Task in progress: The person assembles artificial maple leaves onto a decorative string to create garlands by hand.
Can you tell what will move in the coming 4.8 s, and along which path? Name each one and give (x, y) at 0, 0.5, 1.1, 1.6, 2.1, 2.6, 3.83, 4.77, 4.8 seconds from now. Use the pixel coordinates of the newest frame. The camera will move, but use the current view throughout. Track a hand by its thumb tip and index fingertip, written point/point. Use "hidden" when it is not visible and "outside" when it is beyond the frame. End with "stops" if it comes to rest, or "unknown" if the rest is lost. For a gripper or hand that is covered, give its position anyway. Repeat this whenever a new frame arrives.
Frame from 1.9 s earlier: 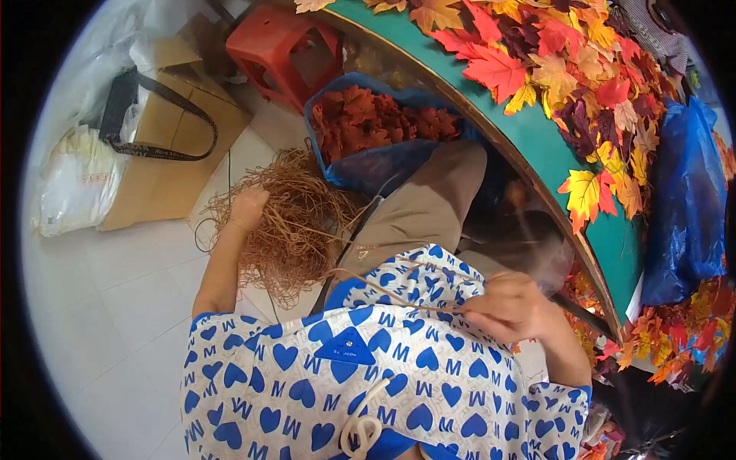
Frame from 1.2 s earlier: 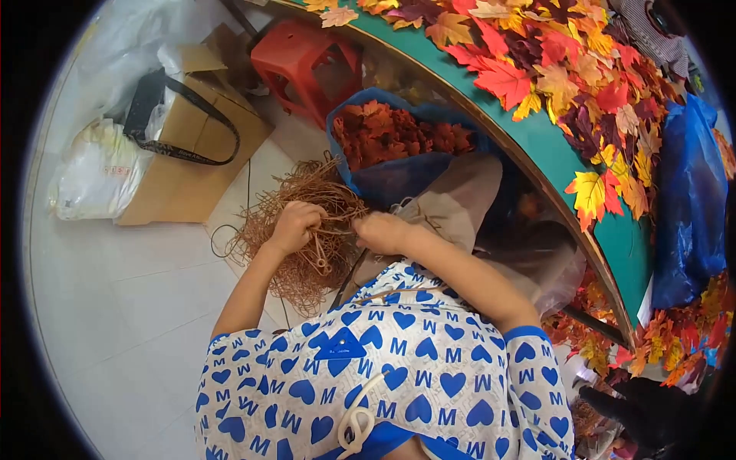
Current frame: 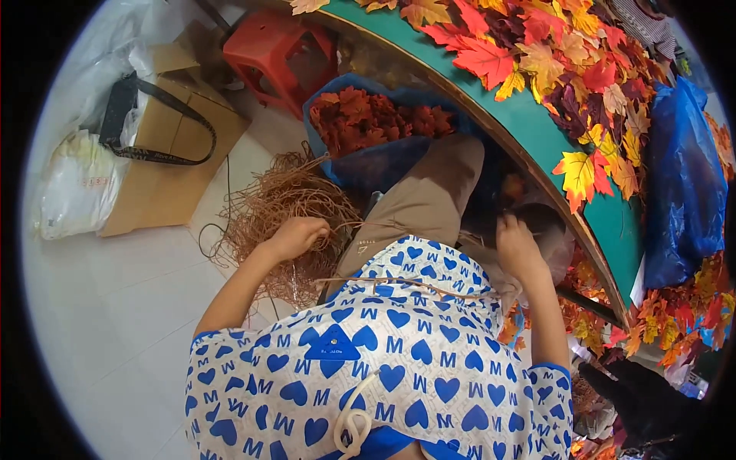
brown garland string: (425, 285) (328, 261) (486, 281) (463, 239) (385, 135) (404, 251) (356, 175) (482, 219) (483, 221)
left hand: (324, 231)/(324, 229) (312, 249)/(315, 244) (257, 266)/(264, 241) (353, 224)/(360, 218) (393, 176)/(410, 153) (375, 269)/(387, 243) (361, 139)/(366, 144) (453, 169)/(455, 144) (458, 174)/(459, 155)
right hand: (503, 233)/(498, 217) (342, 261)/(352, 261) (532, 259)/(516, 269) (513, 230)/(499, 225) (478, 147)/(474, 152) (437, 221)/(454, 194) (439, 211)/(433, 164) (519, 204)/(520, 196) (520, 204)/(523, 194)

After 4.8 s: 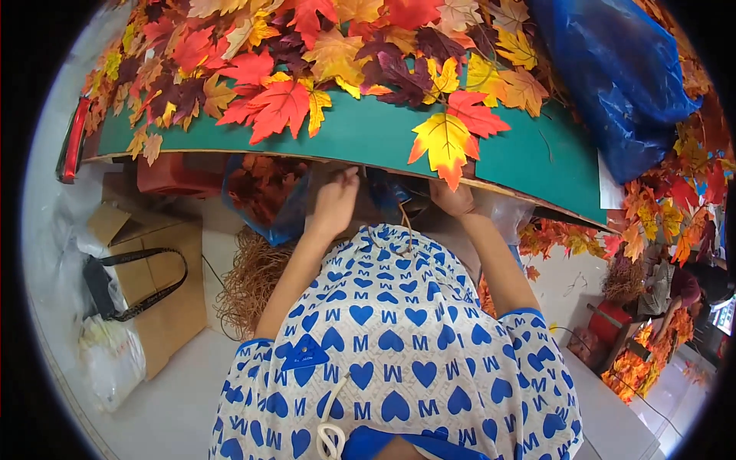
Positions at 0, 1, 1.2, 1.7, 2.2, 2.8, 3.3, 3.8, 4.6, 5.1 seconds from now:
brown garland string: (403, 214) (382, 184) (384, 187) (380, 193) (335, 189) (345, 183) (362, 218) (364, 209) (368, 193) (335, 194)
red-tipped yellow and red leaf sprig: (455, 132) (455, 132) (455, 132) (455, 132) (455, 132) (455, 132) (455, 132) (455, 132) (507, 66) (511, 45)
left hand: (356, 189)/(350, 167) (331, 172)/(330, 158) (354, 191)/(349, 171) (383, 230)/(392, 213) (353, 198)/(363, 185) (364, 200)/(372, 196) (355, 199)/(362, 201) (363, 219)/(365, 201) (377, 214)/(374, 204) (361, 235)/(355, 228)
right hand: (432, 175)/(429, 164) (454, 200)/(448, 199) (467, 190)/(462, 175) (374, 190)/(372, 178) (414, 213)/(396, 198) (371, 204)/(364, 182) (378, 216)/(379, 210) (377, 215)/(374, 199) (486, 116)/(474, 92) (453, 61)/(444, 36)

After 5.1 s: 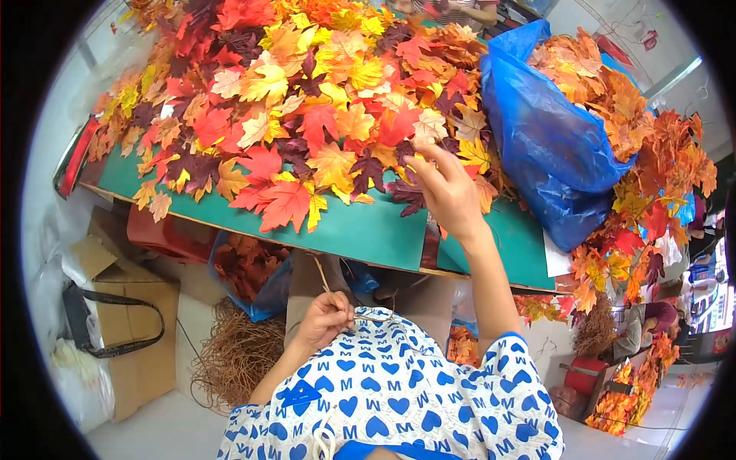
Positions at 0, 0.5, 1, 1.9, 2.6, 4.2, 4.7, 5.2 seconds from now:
brown garland string: (324, 281) (328, 282) (330, 281) (330, 276) (325, 274) (304, 208) stops
orange two-leaf sprig: hidden hidden hidden hidden (390, 102) (390, 213) (404, 196) (393, 128)
red-tipped yellow and red leaf sprig: (460, 184) (480, 220) stops
large red maple leaf sprig: (284, 205) (284, 205) (293, 203) (326, 204) stops
yellow two-leaf sprig: hidden hidden hidden hidden hidden (380, 195) (402, 175) (408, 111)
left hand: (345, 315)/(341, 309) (345, 316)/(342, 309) (344, 313)/(342, 306) (343, 305)/(341, 299) (343, 304)/(339, 299) (370, 230)/(373, 213) (373, 228)/(378, 217) (370, 233)/(368, 218)
right hand: (422, 178)/(417, 159) (355, 198)/(346, 159) (345, 182)/(347, 150) (363, 87)/(353, 78) (425, 109)/(425, 110) (403, 213)/(393, 195) (415, 190)/(411, 183) (427, 132)/(426, 129)

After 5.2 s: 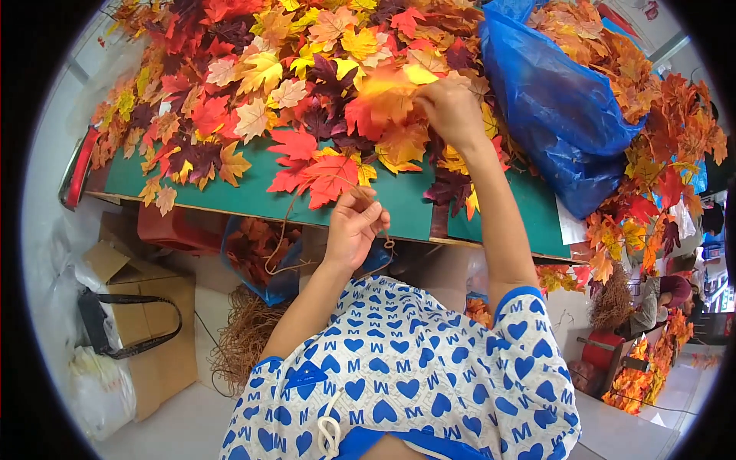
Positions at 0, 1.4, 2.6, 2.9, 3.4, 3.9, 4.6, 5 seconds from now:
brown garland string: (308, 184) (278, 166) (306, 174) (268, 162) (307, 120) (281, 177) (276, 177) (272, 237)
orange two-leaf sprig: (391, 97) (408, 173) (377, 195) (418, 173) (420, 155) (362, 168) (369, 181) (350, 245)
yellow two-leaf sprig: (405, 78) (412, 132) (383, 181) (353, 154) (357, 150) (362, 146) stops
left hand: (375, 204)/(372, 189) (362, 184)/(359, 173) (382, 194)/(380, 182) (348, 170)/(344, 171) (341, 160)/(350, 148) (357, 196)/(354, 180) (355, 200)/(351, 192) (324, 247)/(315, 242)
right hand: (426, 98)/(425, 96) (409, 149)/(407, 147) (392, 209)/(394, 198) (434, 162)/(435, 156) (420, 172)/(419, 168) (377, 185)/(374, 177) (369, 197)/(372, 189) (343, 257)/(339, 243)

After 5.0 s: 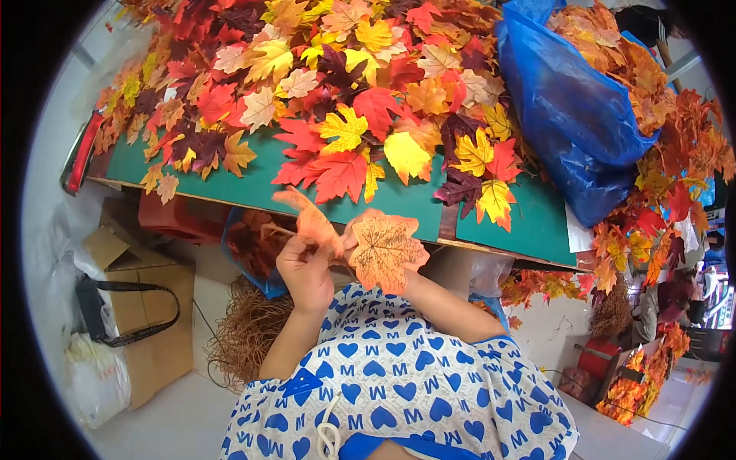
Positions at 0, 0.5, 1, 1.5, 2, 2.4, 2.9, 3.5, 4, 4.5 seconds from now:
brown garland string: (276, 230) (283, 226) (295, 229) (328, 238) (327, 233) (316, 235) stops
orange two-leaf sprig: (357, 242) (356, 258) (347, 273) (367, 279) (367, 280) (356, 281) (349, 282) (344, 277) (340, 277) (351, 283)
speckled yellow two-leaf sprig: hidden hidden hidden hidden hidden hidden hidden hidden (335, 0) (418, 8)
large red maple leaf sprig: (340, 174) (340, 174) (340, 174) (338, 172) (372, 168) (374, 170) stops
yellow two-leaf sprig: (375, 141) (375, 141) (375, 141) (387, 138) (427, 141) (441, 155) stops
left hand: (330, 243)/(321, 237) (328, 251)/(324, 233) (339, 265)/(335, 250) (358, 264)/(357, 261) (360, 266)/(363, 259) (348, 268)/(349, 259) (338, 267)/(341, 259) (335, 266)/(336, 259) (331, 266)/(333, 260) (341, 272)/(344, 266)
right hand: (349, 253)/(345, 239) (353, 267)/(343, 255) (383, 272)/(368, 254) (355, 191)/(346, 153) (394, 178)/(385, 146) (295, 129)/(275, 107) (293, 137)/(292, 125) (328, 23)/(324, 23) (326, 59)/(333, 34) (460, 4)/(466, 12)

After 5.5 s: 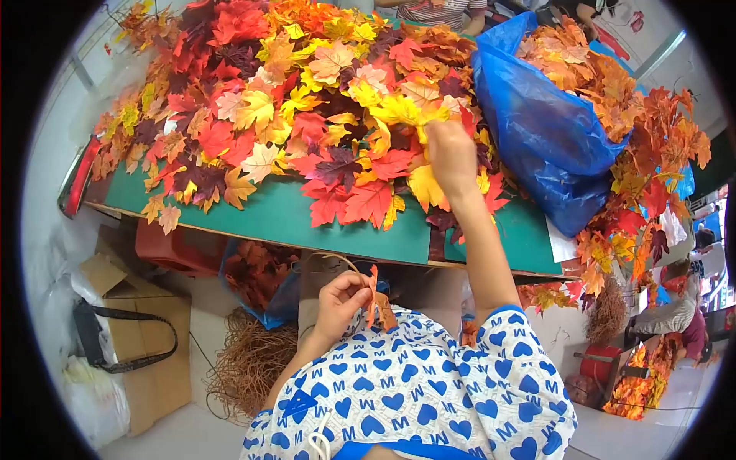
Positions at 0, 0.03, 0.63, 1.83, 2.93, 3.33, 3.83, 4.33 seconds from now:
brown garland string: (340, 258) (340, 257) (343, 257) (313, 241) (316, 241) (315, 242) (313, 245) (315, 253)
orange two-leaf sprig: (378, 302) (377, 302) (379, 302) (374, 284) (371, 290) (370, 290) (367, 287) (368, 284)
speckled yellow two-leaf sprig: (420, 115) (423, 113) (419, 170) (364, 228) (369, 229) (368, 229) (373, 242) (375, 240)
left hand: (368, 289)/(369, 286) (366, 289)/(367, 286) (367, 288)/(368, 279) (364, 253)/(358, 242) (367, 252)/(360, 240) (367, 250)/(361, 239) (358, 254)/(354, 244) (358, 254)/(354, 247)
right hand: (429, 129)/(436, 124) (434, 123)/(441, 119) (416, 143)/(413, 130) (380, 239)/(378, 231) (381, 239)/(378, 235) (381, 240)/(378, 235) (372, 251)/(372, 247) (371, 256)/(371, 249)

